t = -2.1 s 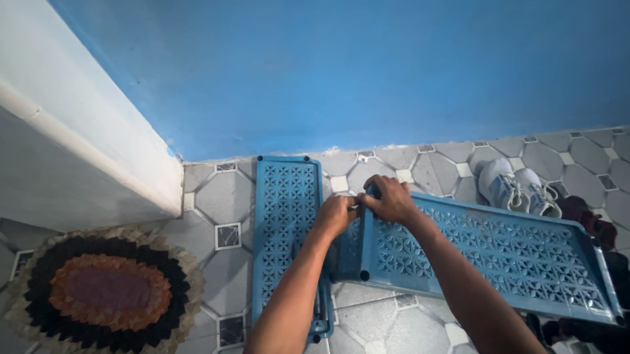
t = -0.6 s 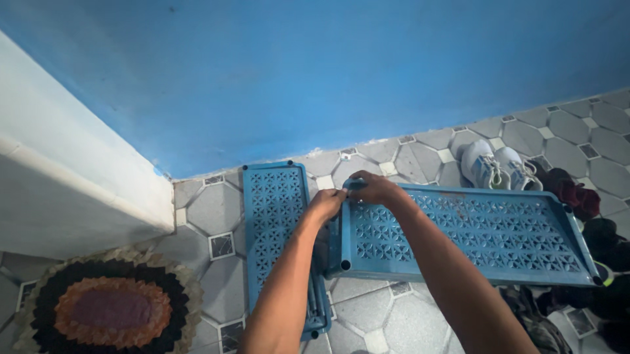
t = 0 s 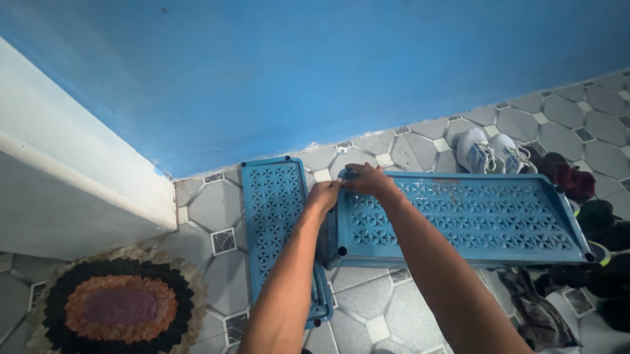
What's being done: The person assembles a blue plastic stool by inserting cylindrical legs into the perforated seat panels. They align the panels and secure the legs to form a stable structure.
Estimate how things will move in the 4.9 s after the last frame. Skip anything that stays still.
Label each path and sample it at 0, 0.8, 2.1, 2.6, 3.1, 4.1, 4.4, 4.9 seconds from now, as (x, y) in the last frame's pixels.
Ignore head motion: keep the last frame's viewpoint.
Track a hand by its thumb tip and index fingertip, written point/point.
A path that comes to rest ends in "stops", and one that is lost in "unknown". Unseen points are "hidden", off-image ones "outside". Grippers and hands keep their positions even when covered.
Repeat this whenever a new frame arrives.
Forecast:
blue perforated plastic rack: (455, 217) (462, 223) (454, 212) (452, 214) (454, 208) (455, 193) (452, 192) (440, 190)
left hand: (340, 179)/(338, 187) (347, 233)/(340, 240) (341, 237)/(336, 249) (344, 239)/(338, 248) (338, 214)/(334, 220) (413, 225)/(397, 224) (502, 247)/(488, 252) (543, 267)/(578, 243)
right hand: (343, 184)/(347, 166) (348, 245)/(353, 212) (351, 249)/(362, 218) (458, 241)/(478, 220) (489, 255)/(501, 232) (527, 258)/(525, 241) (594, 261)/(596, 247) (544, 274)/(554, 255)

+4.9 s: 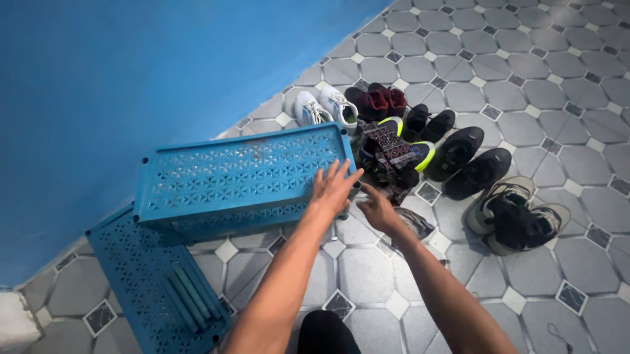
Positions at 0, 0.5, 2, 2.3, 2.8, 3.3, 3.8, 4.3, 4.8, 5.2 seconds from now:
blue perforated plastic rack: (250, 176) (250, 171) (252, 175) (252, 175) (253, 175) (252, 175) (250, 176) (255, 174) (255, 184) (253, 189)
left hand: (348, 203)/(360, 171) (355, 190)/(364, 176) (355, 194)/(360, 169) (355, 192)/(361, 168) (357, 183)/(361, 171) (357, 186)/(361, 169) (353, 193)/(361, 168) (357, 184)/(360, 179) (353, 155)/(349, 147) (357, 147)/(346, 139)
right hand: (359, 204)/(362, 185) (359, 195)/(356, 186) (363, 184)/(351, 187) (365, 184)/(356, 184) (365, 184)/(353, 192) (367, 183)/(355, 194) (364, 182)/(353, 191) (363, 195)/(357, 204) (366, 185)/(368, 170) (355, 172)/(355, 158)

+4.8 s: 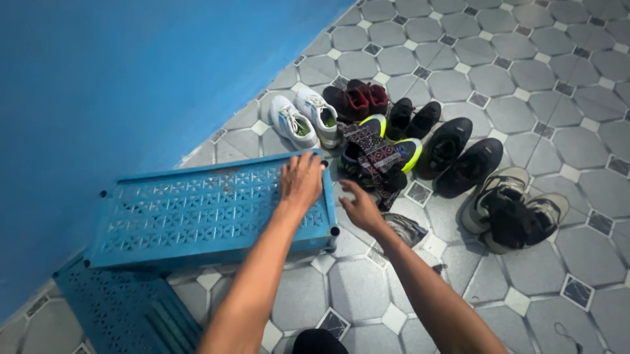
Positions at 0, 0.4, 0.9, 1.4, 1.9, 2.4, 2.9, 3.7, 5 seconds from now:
blue perforated plastic rack: (215, 212) (215, 216) (212, 214) (209, 216) (207, 216) (212, 212) (216, 211) (218, 210) (239, 213)
left hand: (323, 169)/(319, 160) (327, 158)/(316, 149) (334, 161)/(317, 147) (332, 159)/(314, 150) (330, 161)/(315, 154) (323, 159)/(314, 153) (321, 163)/(314, 151) (322, 164)/(316, 147) (230, 236)/(216, 220)
right hand: (341, 198)/(342, 181) (329, 185)/(327, 169) (321, 179)/(317, 171) (320, 179)/(316, 171) (320, 184)/(317, 172) (332, 162)/(319, 170) (328, 164)/(317, 168) (331, 161)/(319, 169) (336, 183)/(348, 175)

